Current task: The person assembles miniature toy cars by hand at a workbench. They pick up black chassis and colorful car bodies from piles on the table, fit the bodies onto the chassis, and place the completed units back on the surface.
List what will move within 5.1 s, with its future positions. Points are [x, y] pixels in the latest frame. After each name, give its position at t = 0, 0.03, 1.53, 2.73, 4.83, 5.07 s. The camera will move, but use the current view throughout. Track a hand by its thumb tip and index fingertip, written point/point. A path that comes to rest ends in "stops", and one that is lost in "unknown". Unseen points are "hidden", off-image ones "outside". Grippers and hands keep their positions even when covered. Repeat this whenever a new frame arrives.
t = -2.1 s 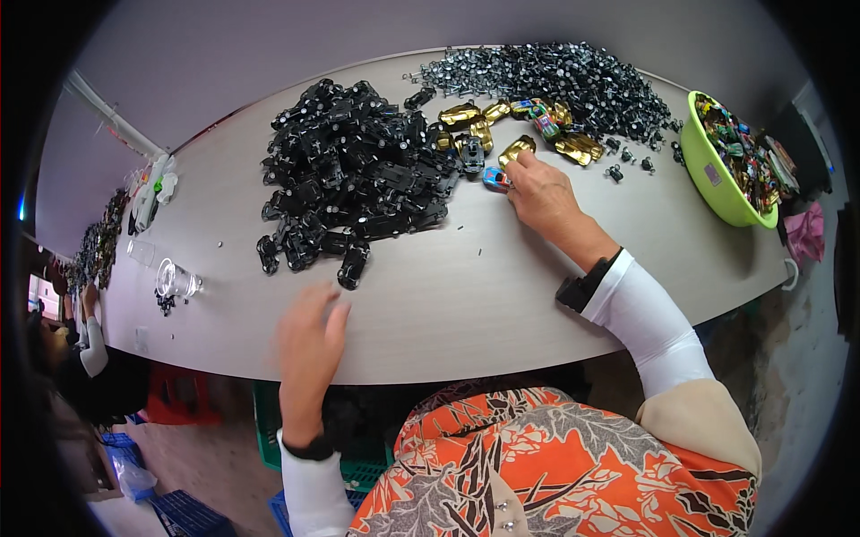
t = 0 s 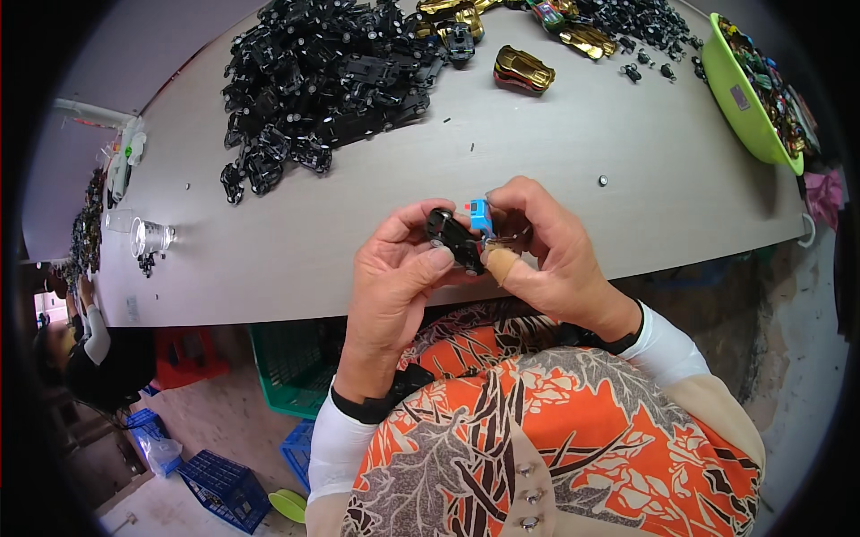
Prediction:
blue and red car body: [481, 219] [478, 221] [485, 242] [466, 248] hidden hidden
black car chassis: [454, 239] [457, 240] [476, 260] [464, 265] hidden hidden
red and yellow car body with gold inside: [521, 81] [521, 81] [521, 81] [521, 81] [500, 165] [496, 159]
yellow and black car body with gold inside: [525, 66] [525, 66] [525, 66] [525, 66] [516, 138] [556, 97]
small metal hand tool: [503, 239] [503, 240] [530, 241] [519, 243] hidden hidden
left hand: [449, 252]/[448, 204] [452, 254]/[450, 205] [472, 270]/[484, 249] [470, 265]/[478, 248] [485, 160]/[479, 156] [473, 180]/[460, 157]
right hand: [490, 251]/[485, 213] [489, 253]/[482, 216] [531, 250]/[529, 246] [521, 251]/[522, 249] [533, 147]/[521, 111] [568, 117]/[564, 91]

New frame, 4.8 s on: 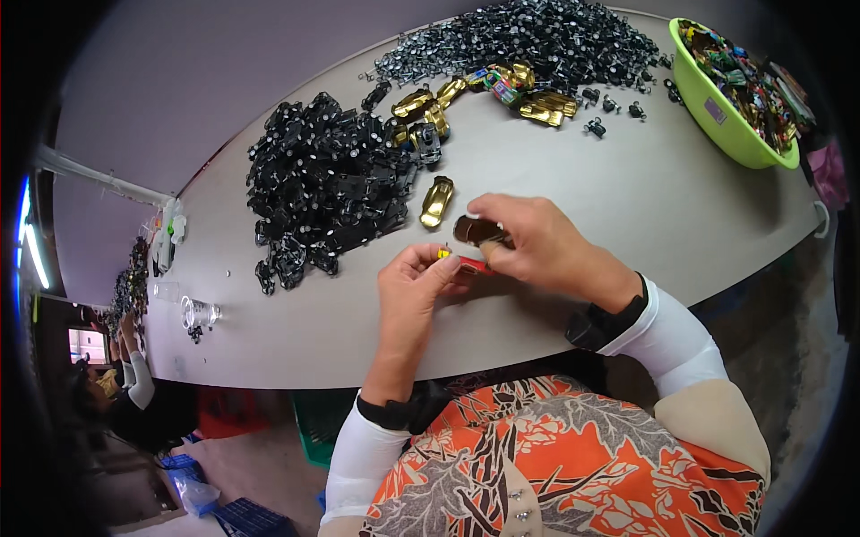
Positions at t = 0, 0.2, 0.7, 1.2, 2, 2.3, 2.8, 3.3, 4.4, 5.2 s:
red and yellow car body with gold inside: [462, 262] [454, 260] [416, 275] [382, 291] [440, 279] [452, 250] [441, 258] [435, 266] [403, 285] [387, 302]
yellow and black car body with gold inside: [480, 231] [513, 182] [543, 162] stops
black car chassis: hidden hidden hidden hidden hidden [376, 252] [411, 288] [436, 277] [391, 308] [397, 308]
small metal hand tool: hidden hidden hidden [435, 281] hidden hidden hidden hidden [437, 286] [427, 308]
left hand: [453, 257]/[452, 252] [442, 277]/[433, 256] [394, 294]/[404, 291] [377, 303]/[386, 306] [353, 238]/[346, 229] [374, 266]/[370, 256] [415, 305]/[398, 288] [441, 294]/[425, 256] [390, 320]/[383, 274] [409, 319]/[399, 280]
right hand: [491, 239]/[476, 209] [520, 203]/[512, 180] [451, 273]/[452, 257] [423, 293]/[427, 284] [470, 281]/[464, 272] [465, 266]/[458, 251] [456, 271]/[451, 255] [449, 283]/[443, 263] [421, 305]/[419, 261] [419, 321]/[397, 292]

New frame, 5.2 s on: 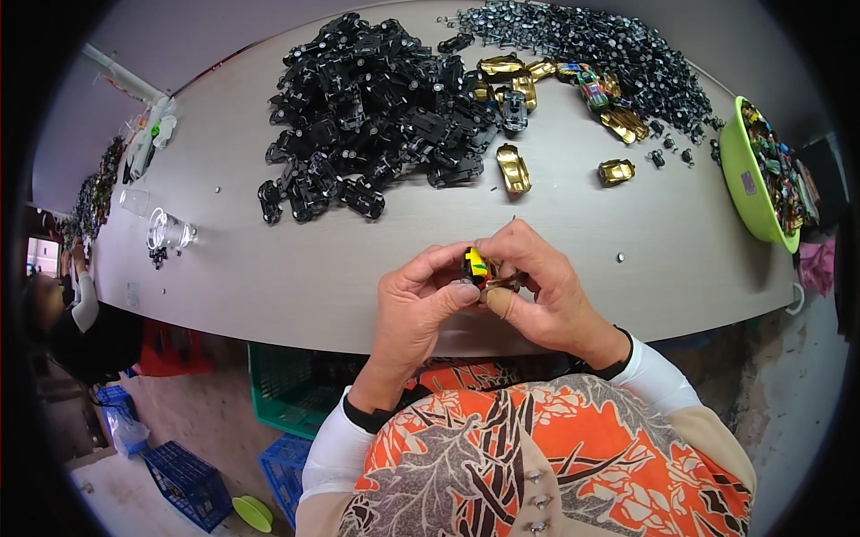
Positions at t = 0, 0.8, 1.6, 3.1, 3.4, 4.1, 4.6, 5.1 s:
green and red car body with gold inside: [513, 169] [513, 169] [513, 169] [513, 169] [513, 169] [520, 221] [511, 224] [502, 254]
black car chassis: [465, 274] [472, 289] [487, 305] [487, 327] [461, 334] hidden hidden hidden
black car chassis: [363, 200] [363, 200] [363, 200] [363, 200] [363, 200] [363, 200] [384, 221] [460, 258]
small metal hand tool: [505, 282] [521, 275] hidden hidden hidden hidden hidden hidden
left hand: [474, 289]/[470, 243] [490, 309]/[490, 274] [494, 319]/[501, 302] [497, 339]/[503, 330] [471, 342]/[475, 331] [347, 250]/[354, 216] [378, 229]/[386, 203] [422, 246]/[422, 239]
right hand: [486, 293]/[478, 257] [516, 289]/[523, 280] [512, 304]/[505, 293] [512, 328]/[508, 324] [486, 333]/[479, 322] [534, 220]/[533, 200] [524, 241]/[525, 218] [515, 265]/[508, 238]

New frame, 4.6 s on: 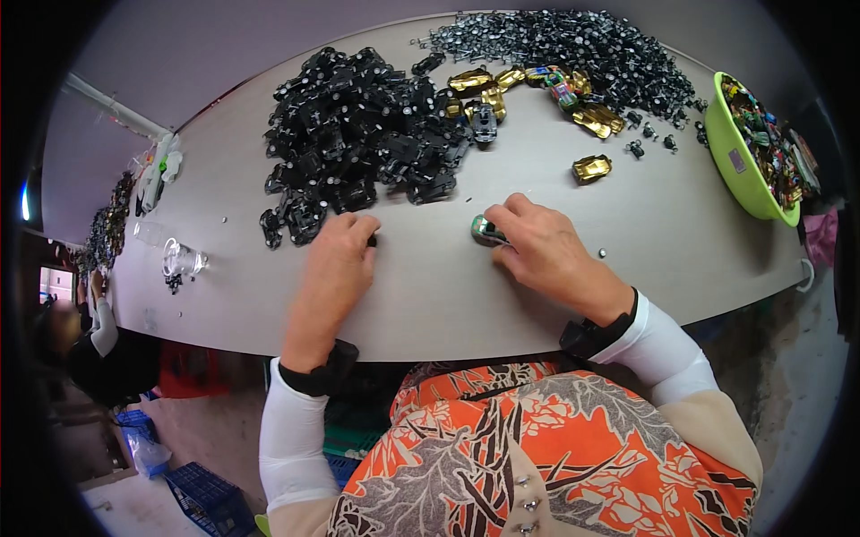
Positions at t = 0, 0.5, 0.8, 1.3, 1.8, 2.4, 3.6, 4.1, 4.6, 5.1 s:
green and red car body with gold inside: [488, 231] [472, 261] [478, 257] [474, 256] [482, 247] [467, 258] [487, 289] hidden hidden hidden
black car chassis: [370, 239] [434, 267] [447, 256] [458, 283] [438, 264] [455, 273] [470, 298] [466, 303] [473, 310] [468, 280]
small metal hand tool: hidden hidden hidden hidden [507, 250] [493, 273] [518, 276] [512, 289] hidden hidden
left hand: [369, 247]/[373, 222] [404, 259]/[404, 252] [424, 267]/[426, 253] [458, 291]/[454, 263] [442, 277]/[441, 235] [456, 287]/[456, 246] [488, 321]/[483, 264] [479, 310]/[480, 292] [483, 327]/[478, 316] [467, 276]/[461, 259]
right hand: [504, 246]/[502, 224] [488, 269]/[481, 245] [487, 263]/[485, 244] [481, 267]/[478, 250] [487, 264]/[490, 231] [484, 280]/[482, 243] [493, 301]/[493, 271] [510, 304]/[508, 293] [504, 315]/[506, 313] [504, 291]/[496, 279]

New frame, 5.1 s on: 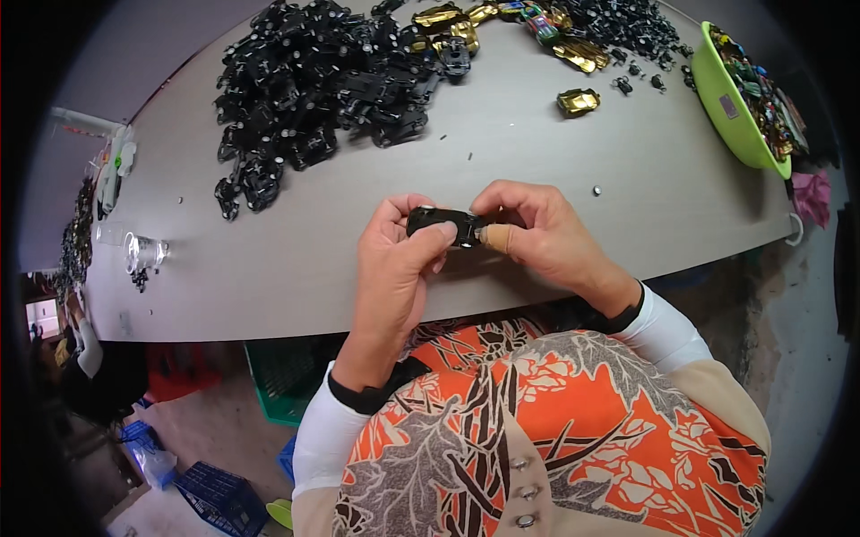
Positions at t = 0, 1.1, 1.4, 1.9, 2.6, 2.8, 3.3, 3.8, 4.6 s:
yellow and black car body with gold inside: [578, 102] [578, 102] [578, 102] [541, 113] [501, 112] [491, 121] [465, 165] [493, 149] [494, 127]
black car chassis: [445, 227] [440, 276] [402, 312] hidden hidden hidden hidden hidden hidden
black car chassis: [400, 129] [400, 129] [400, 129] [400, 129] [439, 148] [453, 156] [427, 174] [430, 176] [444, 144]
small metal hand tool: hidden hidden hidden hidden hidden hidden [514, 116] [515, 123] [516, 135]
left hand: [443, 224]/[435, 206] [455, 288]/[450, 272] [418, 320]/[415, 303] [313, 350]/[312, 343] [363, 88]/[367, 77] [464, 139]/[461, 129] [454, 166]/[452, 155] [429, 131]/[462, 149] [434, 134]/[435, 107]
right hand: [487, 238]/[476, 225] [467, 273]/[461, 267] [466, 269]/[450, 259] [543, 122]/[529, 90] [492, 118]/[477, 92] [496, 105]/[481, 80] [514, 144]/[501, 115] [513, 173]/[504, 145] [494, 154]/[489, 115]

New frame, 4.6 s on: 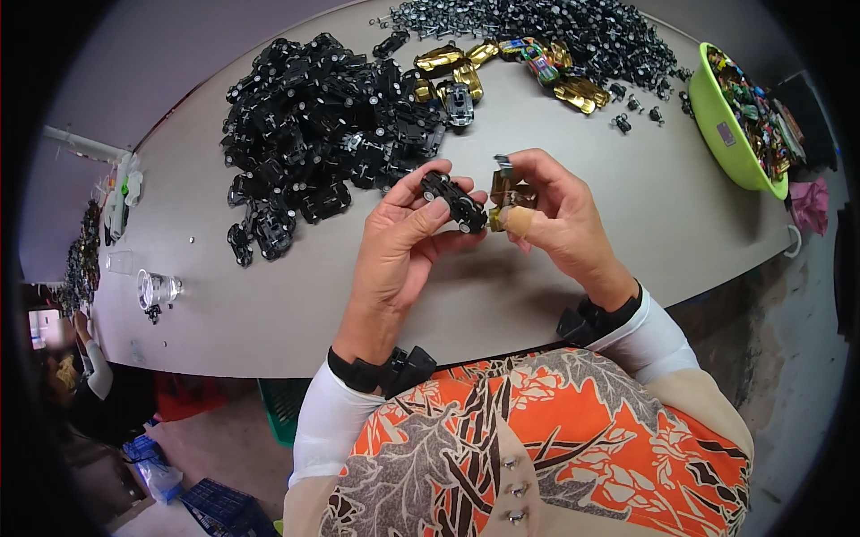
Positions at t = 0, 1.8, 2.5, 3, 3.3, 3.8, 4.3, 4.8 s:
yellow and black car body with gold inside: [503, 192] [485, 239] [462, 231] [446, 225] [466, 233] hidden hidden hidden
black car chassis: [454, 201] [473, 256] [461, 241] [458, 251] [457, 251] [469, 276] [405, 341] hidden
small metal hand tool: [523, 196] [507, 245] [505, 244] [498, 254] [516, 238] [494, 275] hidden hidden
left hand: [446, 198]/[445, 163] [491, 274]/[489, 254] [466, 249]/[464, 214] [467, 247]/[466, 223] [477, 260]/[481, 241] [488, 293]/[493, 281] [424, 354]/[426, 334] [320, 411]/[309, 395]
right hand: [502, 216]/[497, 174] [515, 244]/[507, 245] [509, 246]/[497, 239] [506, 257]/[504, 252] [521, 245]/[524, 239] [499, 273]/[493, 262] [482, 289]/[466, 276] [580, 117]/[578, 116]

